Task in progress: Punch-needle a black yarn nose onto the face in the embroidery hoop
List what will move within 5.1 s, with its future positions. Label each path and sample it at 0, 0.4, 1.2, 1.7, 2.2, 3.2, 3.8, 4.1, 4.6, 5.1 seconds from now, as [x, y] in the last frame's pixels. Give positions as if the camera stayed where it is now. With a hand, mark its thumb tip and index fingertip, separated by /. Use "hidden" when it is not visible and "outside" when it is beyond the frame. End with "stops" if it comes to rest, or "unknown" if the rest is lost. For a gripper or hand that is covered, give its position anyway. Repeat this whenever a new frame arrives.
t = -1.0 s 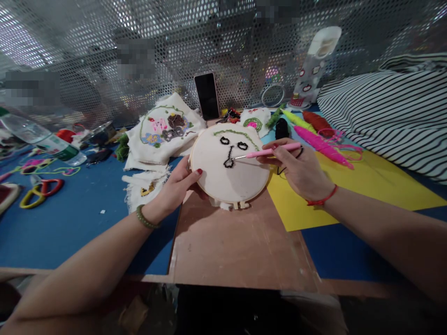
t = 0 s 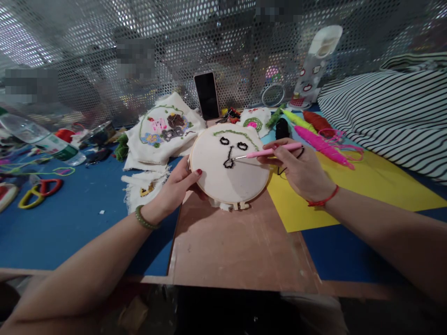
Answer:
pink punch needle: [273, 151] [274, 151] [274, 151] [258, 170] [270, 159] [262, 159] [273, 158] [271, 159] [251, 169] [268, 163]
right hand: [271, 145]/[266, 150] [271, 144]/[268, 149] [270, 144]/[268, 150] [249, 177]/[244, 171] [263, 154]/[264, 159] [253, 163]/[248, 162] [263, 155]/[262, 158] [262, 156]/[260, 159] [246, 174]/[241, 169] [264, 158]/[262, 163]

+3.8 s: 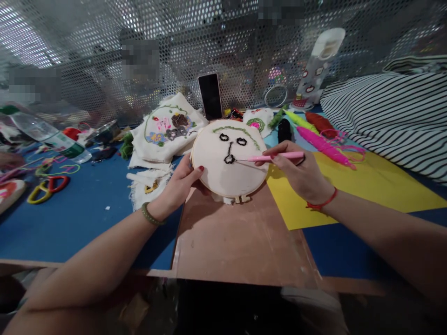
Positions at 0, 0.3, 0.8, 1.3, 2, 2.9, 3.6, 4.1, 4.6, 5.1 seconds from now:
pink punch needle: [275, 156] [273, 158] [253, 167] [270, 161] [265, 167] [257, 173] [280, 156] [261, 173] [261, 160] [276, 153]
right hand: [265, 153]/[265, 157] [264, 155]/[262, 157] [248, 172]/[244, 168] [266, 157]/[264, 161] [258, 169]/[256, 168] [255, 177]/[250, 173] [274, 151]/[273, 156] [256, 177]/[253, 176] [252, 162]/[250, 160] [267, 149]/[268, 153]

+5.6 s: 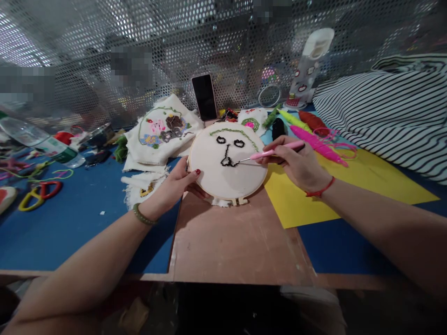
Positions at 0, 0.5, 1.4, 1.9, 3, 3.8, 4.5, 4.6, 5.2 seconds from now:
pink punch needle: [274, 152] [276, 150] [275, 150] [258, 159] [272, 149] [275, 149] [268, 160] [262, 165] [270, 151]
right hand: [267, 144]/[268, 152] [266, 145]/[266, 152] [268, 143]/[270, 148] [251, 162]/[248, 160] [266, 141]/[266, 149] [267, 143]/[266, 150] [259, 162]/[257, 162] [253, 166]/[251, 165] [262, 144]/[263, 149]

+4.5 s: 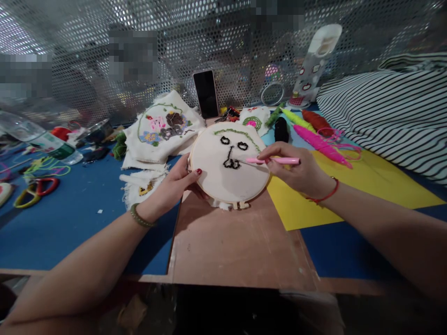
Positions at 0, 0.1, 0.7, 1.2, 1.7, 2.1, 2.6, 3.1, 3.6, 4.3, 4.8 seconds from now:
embroidery hoop with stitched face: [230, 162] [229, 162] [230, 162] [228, 161] [228, 161] [227, 161] [223, 165] [218, 165] stops
pink punch needle: [272, 160] [265, 165] [273, 151] [277, 146] [280, 146] [276, 143] [264, 161] [258, 166] [259, 172] [253, 175] [253, 175]
left hand: [205, 171]/[206, 149] [206, 171]/[205, 147] [206, 170]/[204, 150] [205, 169]/[203, 153] [204, 168]/[203, 153] [202, 167]/[200, 152] [202, 173]/[198, 171] [241, 184]/[249, 171] [254, 179]/[253, 176] [256, 184]/[256, 180] [255, 183]/[258, 180]
right hand: [261, 162]/[259, 162] [256, 166]/[253, 165] [265, 144]/[266, 149] [271, 141]/[274, 145] [274, 141]/[278, 145] [273, 141]/[272, 143] [266, 161]/[271, 166] [258, 167]/[263, 170] [272, 158]/[275, 164] [296, 130]/[293, 134] [300, 128]/[297, 133]

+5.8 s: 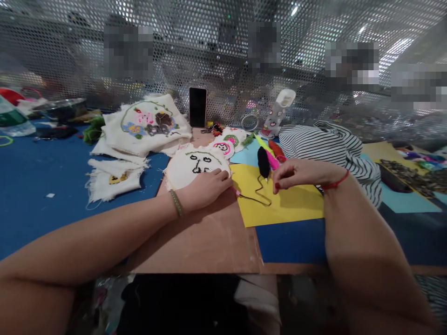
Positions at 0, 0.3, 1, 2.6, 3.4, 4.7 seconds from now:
black yarn skein: [263, 162] [263, 160] [240, 148] [264, 152] [265, 161] [265, 161]
left hand: [227, 189]/[230, 186] [228, 190]/[229, 187] [243, 191]/[249, 167] [247, 218]/[244, 227] [187, 158]/[183, 164] [178, 166]/[177, 170]
right hand: [270, 182]/[277, 188] [258, 162]/[265, 155] [249, 157]/[241, 142] [261, 156]/[263, 145] [222, 183]/[225, 179] [230, 174]/[231, 174]

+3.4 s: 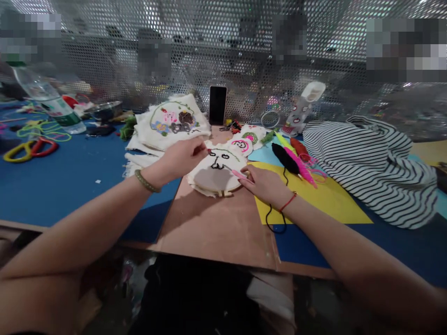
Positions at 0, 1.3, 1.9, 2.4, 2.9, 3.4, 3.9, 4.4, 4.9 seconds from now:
left hand: [207, 153]/[203, 158] [198, 160]/[197, 164] [195, 163]/[192, 153] [226, 191]/[232, 193] [244, 195]/[250, 187] [241, 194]/[248, 184] [243, 195]/[249, 186] [243, 196]/[250, 187] [244, 196]/[249, 191]
right hand: [239, 179]/[242, 175] [247, 170]/[248, 170] [248, 171]/[248, 172] [249, 175]/[244, 173] [254, 188]/[246, 176] [253, 193]/[259, 196] [266, 206]/[275, 212] [281, 220]/[291, 226] [286, 218]/[308, 223]

